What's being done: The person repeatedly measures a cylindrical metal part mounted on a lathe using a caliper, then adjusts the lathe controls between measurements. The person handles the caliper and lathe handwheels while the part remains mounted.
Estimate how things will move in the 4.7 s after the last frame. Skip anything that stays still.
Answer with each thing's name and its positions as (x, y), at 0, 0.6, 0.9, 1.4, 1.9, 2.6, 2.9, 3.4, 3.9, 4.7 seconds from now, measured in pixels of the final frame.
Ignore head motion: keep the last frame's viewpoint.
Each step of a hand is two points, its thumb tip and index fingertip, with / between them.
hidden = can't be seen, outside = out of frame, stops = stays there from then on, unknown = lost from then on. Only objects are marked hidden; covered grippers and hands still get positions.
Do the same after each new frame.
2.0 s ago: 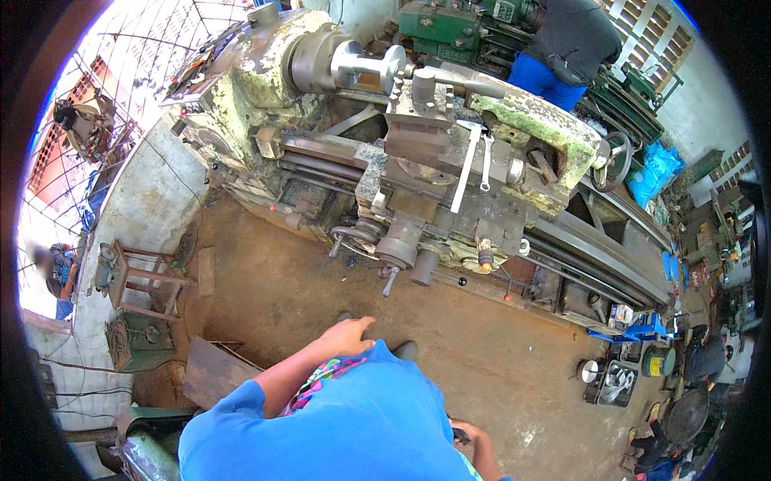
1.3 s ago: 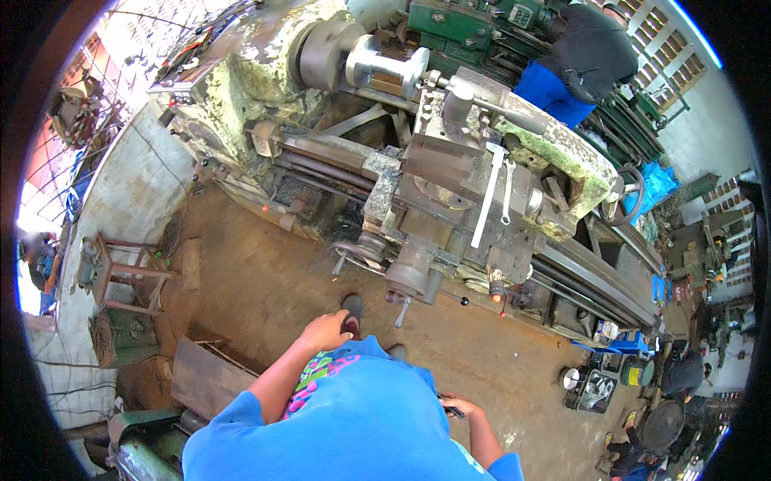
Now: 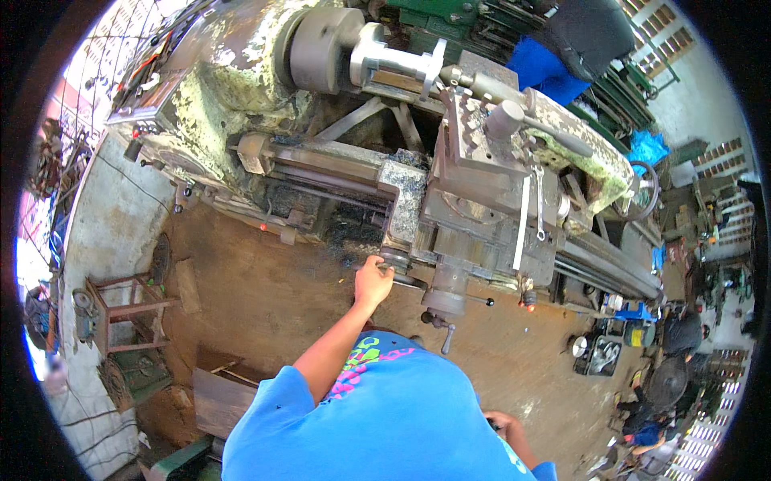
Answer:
left hand: (392, 268)/(381, 262) (377, 263)/(366, 268) (379, 262)/(373, 269) (375, 270)/(373, 276) (359, 272)/(363, 278) (365, 275)/(362, 278) (362, 274)/(362, 277) (359, 271)/(362, 273) stops
right hand: (475, 409)/(467, 418) (463, 373)/(460, 376) (468, 345)/(474, 343) (431, 303)/(466, 292) (429, 304)/(465, 291) (429, 308)/(462, 292) (430, 308)/(462, 291) (430, 307)/(464, 290) (430, 307)/(464, 290) (436, 299)/(454, 286)

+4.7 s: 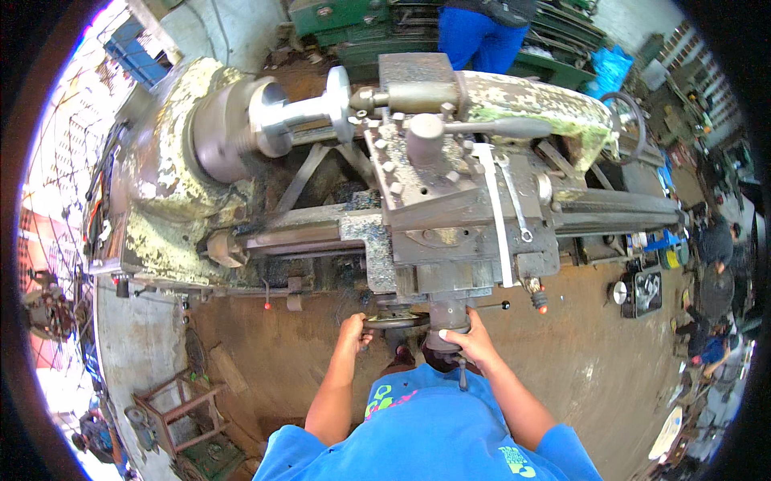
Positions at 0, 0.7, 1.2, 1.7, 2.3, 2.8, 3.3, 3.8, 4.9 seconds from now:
steel vernier caliper: (496, 210) (496, 210) (496, 210) (490, 204) (512, 191) (584, 194) (554, 33) (352, 34) (338, 66)
left hand: (364, 316)/(369, 324) (331, 319)/(321, 317) (481, 272)/(453, 263) (487, 267)/(463, 264) (502, 248)/(491, 260) (582, 252)/(574, 256) (607, 128)/(576, 116) (383, 57)/(372, 56) (315, 100)/(306, 99)
right hand: (442, 332)/(461, 307) (537, 305)/(532, 305) (525, 282)/(523, 283) (528, 287)/(528, 292) (532, 273)/(531, 281) (599, 213)/(589, 216) (582, 33)/(544, 9) (367, 29)/(353, 14) (345, 53)/(333, 43)

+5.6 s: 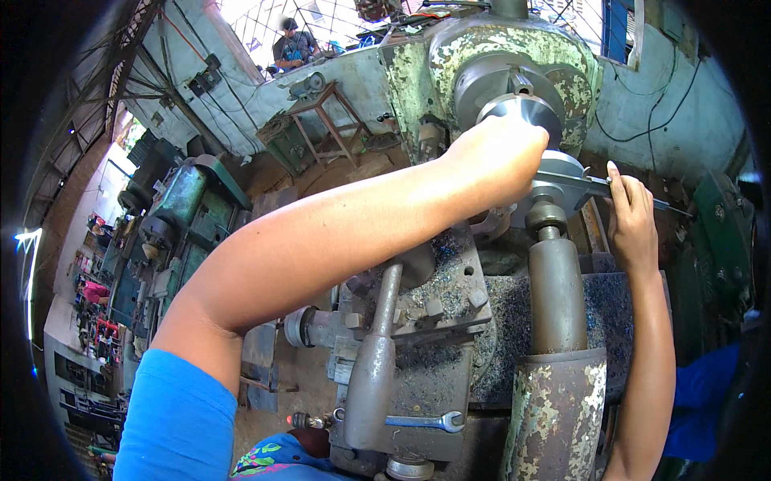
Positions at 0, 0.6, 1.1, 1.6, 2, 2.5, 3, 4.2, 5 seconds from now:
steel vernier caliper: (578, 183) (574, 182) (574, 178) stops
left hand: (513, 172)/(522, 154) (507, 160)/(509, 148) (520, 157)/(516, 151) (522, 162)/(515, 155) (513, 157)/(508, 148) (518, 160)/(510, 150) (515, 155)/(505, 146) stops
right hand: (611, 200)/(611, 163) (611, 195)/(606, 177) (601, 189)/(603, 170) (599, 192)/(598, 172) (595, 193)/(595, 182) stops

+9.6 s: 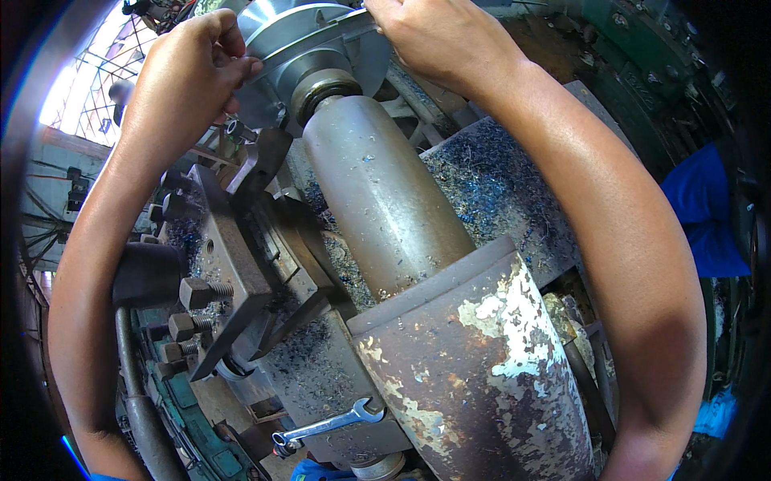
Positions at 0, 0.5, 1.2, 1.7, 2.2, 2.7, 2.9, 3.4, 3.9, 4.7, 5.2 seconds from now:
steel vernier caliper: (343, 26) (345, 20) hidden hidden hidden hidden outside (311, 460) (358, 442) (309, 458) (309, 458)
lathe lever with red knob: hidden hidden hidden hidden hidden hidden hidden (362, 473) (409, 434) (416, 432) hidden

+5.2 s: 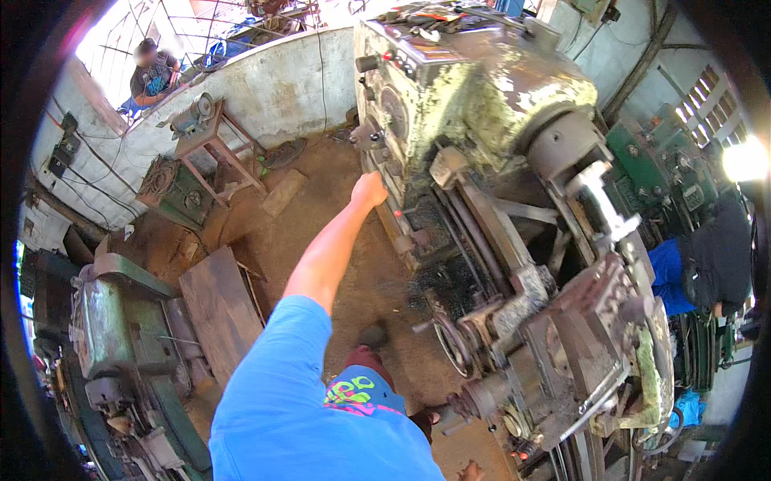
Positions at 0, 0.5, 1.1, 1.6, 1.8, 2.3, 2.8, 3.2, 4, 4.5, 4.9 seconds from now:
left hand: (383, 188)/(377, 183) (384, 152)/(379, 139) (376, 133)/(373, 132) (385, 153)/(375, 149) (396, 211)/(391, 199) (393, 245)/(401, 220) (392, 236)/(393, 218) (443, 306)/(429, 312) (443, 331)/(430, 328) (444, 327)/(433, 331) (441, 323)/(435, 328)
right hand: (465, 451)/(472, 453) (437, 437)/(442, 440) (426, 442)/(428, 446) (418, 447)/(419, 449) (421, 441)/(421, 441) (388, 467)/(393, 470) (398, 456)/(404, 460) (472, 416)/(481, 421) (462, 391)/(491, 410) stops

